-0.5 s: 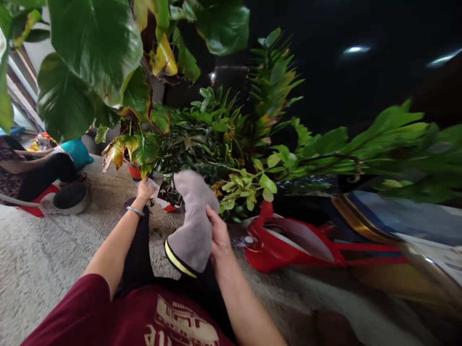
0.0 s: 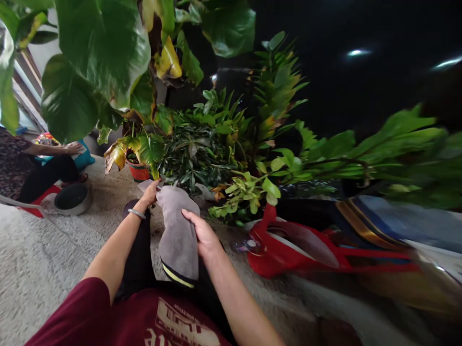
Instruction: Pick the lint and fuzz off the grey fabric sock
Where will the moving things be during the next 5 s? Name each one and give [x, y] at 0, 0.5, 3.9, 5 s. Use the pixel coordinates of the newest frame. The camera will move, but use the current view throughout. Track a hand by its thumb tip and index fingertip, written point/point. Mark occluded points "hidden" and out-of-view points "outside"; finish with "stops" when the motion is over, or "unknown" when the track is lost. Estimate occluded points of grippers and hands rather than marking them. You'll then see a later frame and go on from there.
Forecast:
grey fabric sock with yellow and black trim: [179, 234] [175, 221] [172, 224] [167, 194]
left hand: [163, 192]/[164, 181] [163, 191]/[164, 180] [153, 185]/[148, 175] unknown
right hand: [179, 209]/[178, 211] [176, 205]/[175, 206] [170, 202]/[171, 205] [165, 186]/[166, 186]

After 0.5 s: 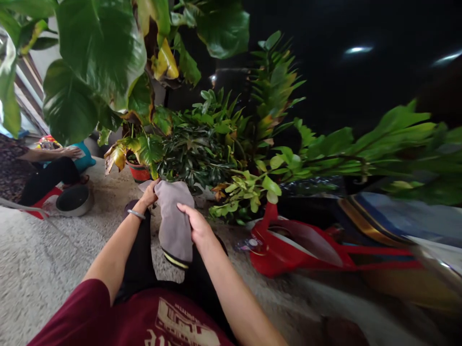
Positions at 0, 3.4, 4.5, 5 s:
grey fabric sock with yellow and black trim: [175, 221] [172, 223] [166, 194] [169, 175]
left hand: [163, 191]/[164, 181] [153, 185]/[148, 177] unknown
right hand: [175, 205]/[174, 206] [170, 202]/[171, 205] [164, 186]/[166, 186] [170, 175]/[170, 177]

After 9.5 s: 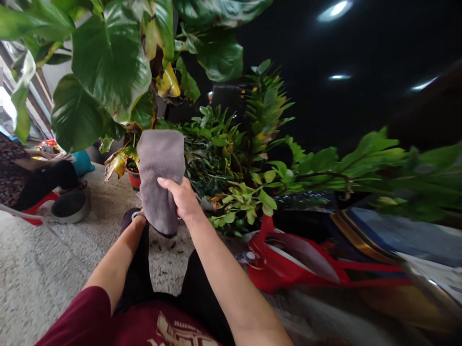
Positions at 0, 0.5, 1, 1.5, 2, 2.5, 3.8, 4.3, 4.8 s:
grey fabric sock with yellow and black trim: [160, 181] [170, 235] [176, 226] [196, 179] [203, 194] [200, 209] [204, 174] [207, 195] [200, 215]
right hand: [158, 181]/[158, 178] [167, 225]/[170, 223] [175, 235]/[181, 228] [211, 188]/[210, 190] [208, 196]/[211, 199] [210, 196]/[211, 201] [209, 199]/[209, 202] unknown

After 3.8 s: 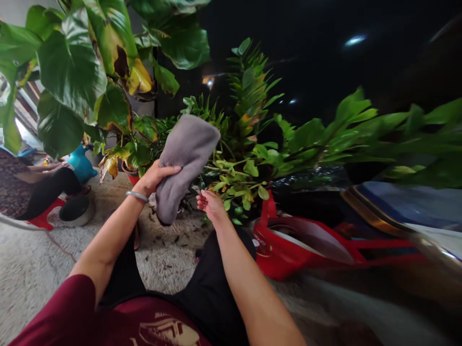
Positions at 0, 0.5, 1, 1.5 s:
grey fabric sock with yellow and black trim: [181, 165] [186, 185] [183, 205] [173, 212]
left hand: [181, 173]/[181, 167] [181, 194]/[181, 188] [181, 210]/[180, 204] [175, 215]/[174, 208]

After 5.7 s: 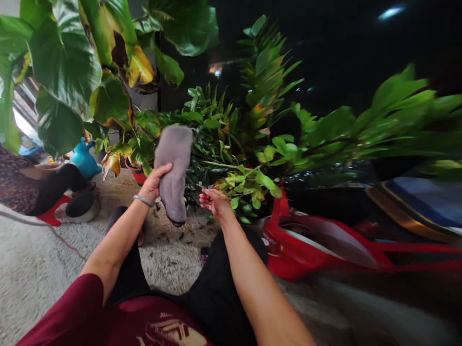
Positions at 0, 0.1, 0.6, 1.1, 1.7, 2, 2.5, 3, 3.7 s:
grey fabric sock with yellow and black trim: [173, 171] [185, 192] [193, 168] [188, 166] [184, 154] [181, 218] [181, 208] [174, 191] [174, 215]
left hand: [172, 166]/[174, 165] [187, 191]/[187, 185] [194, 166]/[192, 162] [188, 170]/[188, 165] [184, 160]/[183, 156] [184, 220]/[183, 214] [189, 209]/[187, 204] [180, 191]/[177, 184] [179, 215]/[176, 210]

